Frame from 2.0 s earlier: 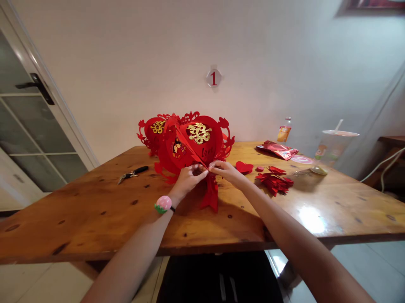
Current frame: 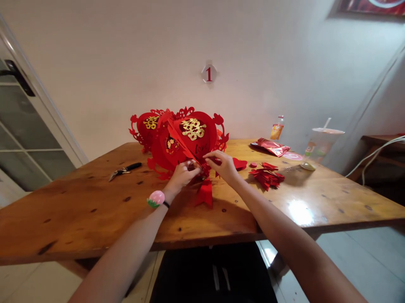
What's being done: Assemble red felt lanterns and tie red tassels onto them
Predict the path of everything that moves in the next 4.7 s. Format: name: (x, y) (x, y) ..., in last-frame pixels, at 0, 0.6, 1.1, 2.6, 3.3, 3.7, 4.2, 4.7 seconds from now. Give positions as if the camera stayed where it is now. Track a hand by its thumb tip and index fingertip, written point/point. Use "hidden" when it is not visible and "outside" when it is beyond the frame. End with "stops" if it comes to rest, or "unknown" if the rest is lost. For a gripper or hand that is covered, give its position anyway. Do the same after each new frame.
left hand: (201, 168)/(198, 168) (202, 167)/(202, 169) (200, 166)/(198, 168) (201, 169)/(201, 170) (203, 167)/(203, 169) (204, 167)/(203, 170) (205, 168)/(205, 171) (206, 167)/(207, 169)
right hand: (207, 159)/(204, 159) (265, 150)/(268, 149) (202, 164)/(202, 166) (204, 170)/(204, 172) (205, 166)/(208, 170) (207, 166)/(208, 169) (206, 169)/(207, 170) (289, 147)/(289, 149)

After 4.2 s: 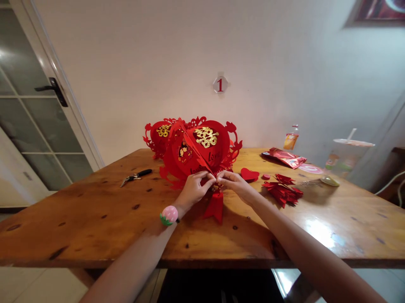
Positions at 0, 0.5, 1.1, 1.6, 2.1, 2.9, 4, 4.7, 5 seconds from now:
right hand: (217, 180)/(218, 181) (309, 159)/(308, 161) (312, 180)/(311, 182) unknown

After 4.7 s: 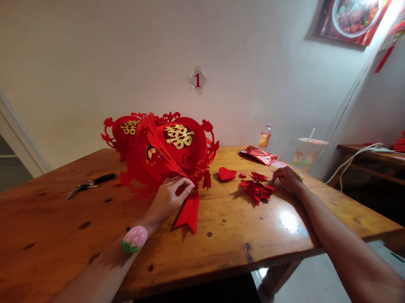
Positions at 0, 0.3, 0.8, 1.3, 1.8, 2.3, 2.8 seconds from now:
right hand: (280, 178)/(272, 182) (285, 177)/(273, 178) (287, 179)/(276, 180) (285, 180)/(273, 182) (293, 179)/(282, 181) stops

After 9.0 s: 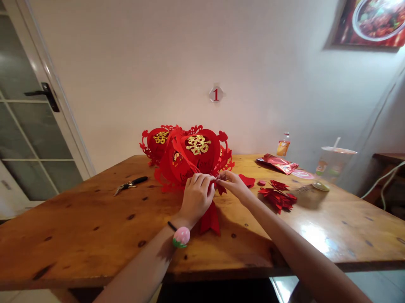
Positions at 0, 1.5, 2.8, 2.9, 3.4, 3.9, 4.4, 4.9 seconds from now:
red felt heart lantern with gold characters: (192, 157) (197, 155) (202, 156) stops
large red felt tassel: (210, 219) (204, 214) (201, 215) (200, 215) (199, 218) (189, 225) hidden hidden
left hand: (212, 185)/(215, 180) (204, 184)/(204, 184) (206, 184)/(207, 185) (205, 184)/(206, 185) (206, 185)/(205, 185) (206, 184)/(205, 184) (206, 182)/(207, 184) (209, 183)/(209, 182)
right hand: (216, 180)/(219, 179) (208, 183)/(209, 184) (212, 185)/(212, 186) (212, 185)/(211, 186) (211, 184)/(213, 185) stops

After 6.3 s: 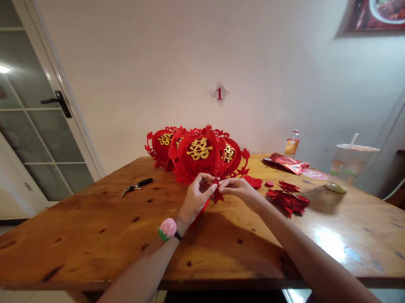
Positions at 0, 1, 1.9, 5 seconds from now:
left hand: (216, 185)/(213, 181) (211, 186)/(210, 187) (224, 193)/(225, 188) (225, 193)/(226, 190)
right hand: (221, 191)/(221, 191) (258, 169)/(257, 170) (225, 192)/(225, 194) unknown

